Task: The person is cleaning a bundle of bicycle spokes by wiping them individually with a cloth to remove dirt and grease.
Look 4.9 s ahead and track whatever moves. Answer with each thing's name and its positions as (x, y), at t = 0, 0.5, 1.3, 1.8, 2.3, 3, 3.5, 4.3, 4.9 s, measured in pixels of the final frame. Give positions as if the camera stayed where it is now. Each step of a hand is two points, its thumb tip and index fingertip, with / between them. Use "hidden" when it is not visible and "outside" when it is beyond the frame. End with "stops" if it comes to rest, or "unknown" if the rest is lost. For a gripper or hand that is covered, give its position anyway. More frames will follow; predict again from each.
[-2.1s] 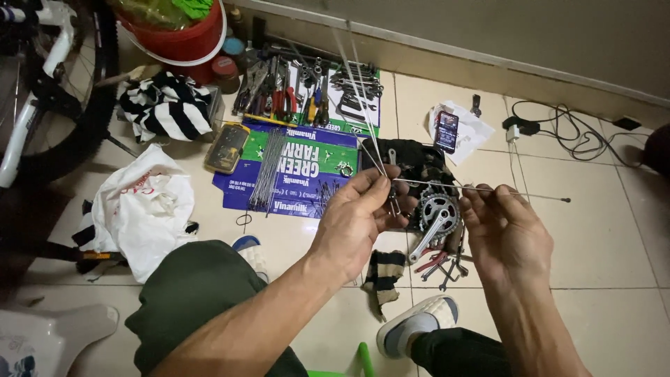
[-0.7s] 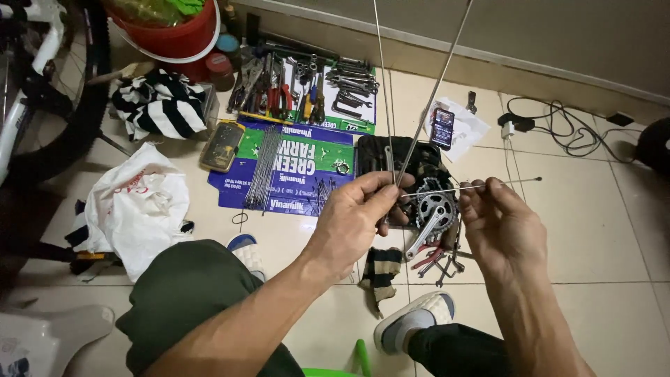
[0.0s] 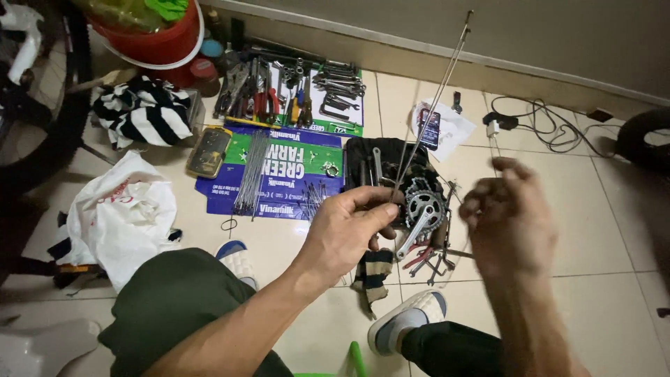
small bunch of bicycle spokes: (427, 120) (475, 147) (465, 187) (462, 196) (460, 187) (456, 185) (469, 186) (513, 197) (487, 196)
left hand: (391, 214)/(401, 201) (408, 234)/(410, 220) (390, 210)/(394, 208) (392, 207)/(391, 208) (392, 213)/(390, 205) (396, 219)/(399, 209) (412, 238)/(412, 224) (399, 224)/(408, 224) (377, 192)/(368, 183)
right hand: (511, 174)/(497, 159) (434, 180)/(441, 177) (468, 174)/(483, 159) (455, 195)/(465, 183) (475, 186)/(479, 170) (475, 177)/(479, 171) (452, 174)/(446, 163) (520, 167)/(527, 158) (490, 178)/(494, 174)

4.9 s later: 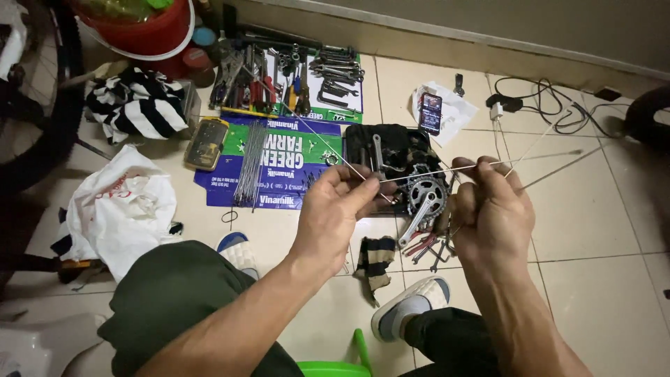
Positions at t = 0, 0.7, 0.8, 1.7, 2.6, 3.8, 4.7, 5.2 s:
small bunch of bicycle spokes: (487, 183) (491, 180) (491, 180) (490, 195) (489, 193) (472, 204) (320, 253) hidden
small black spoke wrench: hidden hidden hidden hidden hidden hidden (227, 171) (221, 216)
left hand: (374, 181)/(365, 172) (379, 194)/(372, 178) (378, 193)/(372, 178) (387, 209)/(392, 194) (405, 254)/(401, 233) (381, 211)/(385, 193) (228, 180)/(237, 164) (220, 215)/(227, 198)
right hand: (490, 165)/(493, 160) (477, 164)/(482, 167) (473, 166)/(475, 168) (488, 178)/(473, 169) (474, 177)/(464, 180) (470, 183)/(444, 186) (318, 250)/(316, 247) (309, 247)/(318, 238)

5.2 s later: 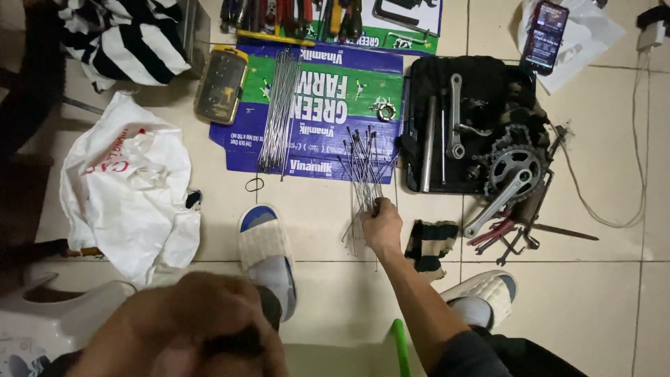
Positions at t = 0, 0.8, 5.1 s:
bundle of dirty bicycle spokes: (366, 183) (376, 193) (368, 199)
small black spoke wrench: (232, 343) (291, 270) (400, 197)
left hand: (231, 342)/(245, 282) (333, 308)/(324, 273) unknown
right hand: (366, 216)/(377, 203) (347, 224)/(336, 221) (371, 214)/(374, 208)

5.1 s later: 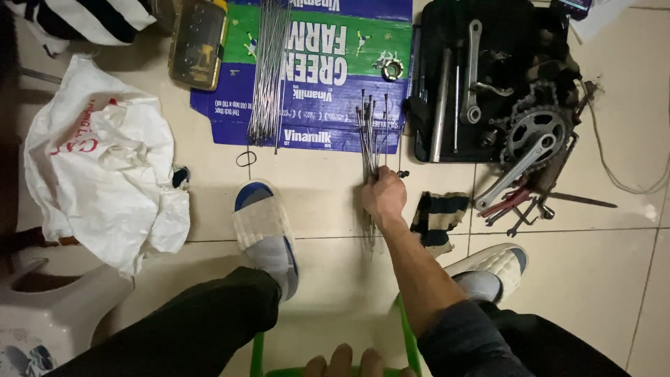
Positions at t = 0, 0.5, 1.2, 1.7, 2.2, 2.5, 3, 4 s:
bundle of dirty bicycle spokes: (371, 168) (366, 163) (371, 190) (370, 178) (377, 187) (388, 195) (388, 195) (377, 177)
right hand: (374, 185)/(377, 177) (380, 173)/(379, 175) (376, 213)/(363, 212) (356, 219)/(349, 215) (387, 206)/(375, 191) (414, 212)/(403, 192) (410, 214)/(395, 212) (383, 196)/(383, 193)

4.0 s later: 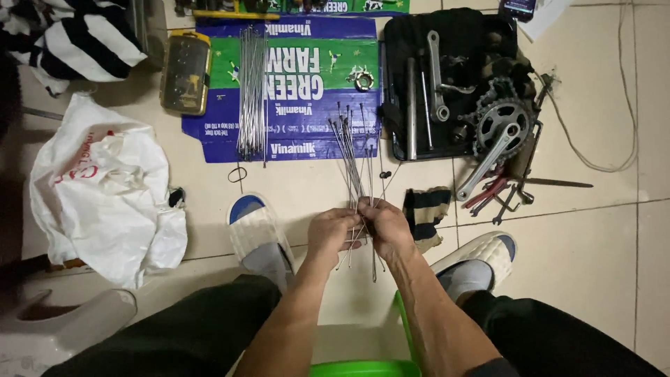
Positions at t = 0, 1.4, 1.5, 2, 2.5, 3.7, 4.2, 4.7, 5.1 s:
bundle of dirty bicycle spokes: (358, 191) (365, 172) stops
single bicycle spoke: hidden (347, 198) (351, 195) outside hidden hidden outside outside outside
black and beige striped cloth: (425, 213) (431, 214) (428, 204) (535, 214) outside outside outside hidden outside
left hand: (354, 217)/(350, 212) (345, 211)/(343, 206) (353, 204)/(351, 200) (484, 119)/(494, 89) outside outside (606, 331)/(608, 284) (607, 342)/(626, 308) (582, 311)/(594, 289)
right hand: (360, 204)/(361, 202) (427, 223)/(441, 217) (427, 219)/(436, 217) (575, 226)/(559, 104) outside unknown

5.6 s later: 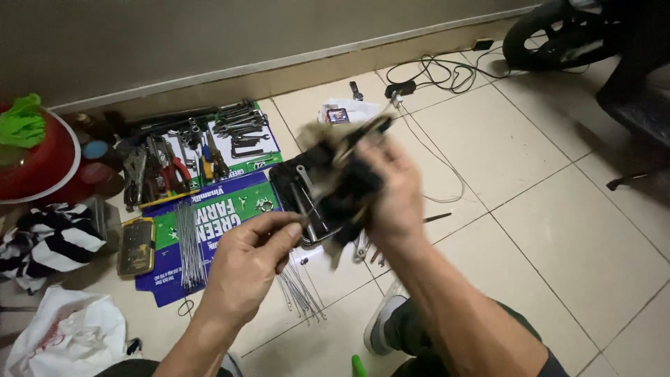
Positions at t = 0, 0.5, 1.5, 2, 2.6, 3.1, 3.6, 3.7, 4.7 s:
single bicycle spoke: (340, 178) (330, 164) (251, 217) (224, 210) (204, 207) (226, 177) (315, 157) (323, 172) (326, 192)
black and beige striped cloth: (343, 180) (319, 200) (291, 310) (281, 312) (276, 309) (292, 263) (314, 199) (327, 195) (388, 193)
left hand: (296, 233)/(308, 226) (297, 229)/(296, 211) (232, 177)/(232, 170) (199, 162)/(202, 160) (162, 159)/(163, 155) (222, 171)/(223, 147) (300, 215)/(307, 205) (300, 223)/(308, 212) (271, 216)/(266, 214)
right hand: (362, 149)/(352, 137) (333, 171)/(325, 169) (287, 295)/(276, 301) (277, 296)/(264, 300) (277, 291)/(266, 293) (291, 250)/(275, 246) (308, 171)/(312, 166) (328, 154)/(332, 152) (383, 171)/(379, 170)

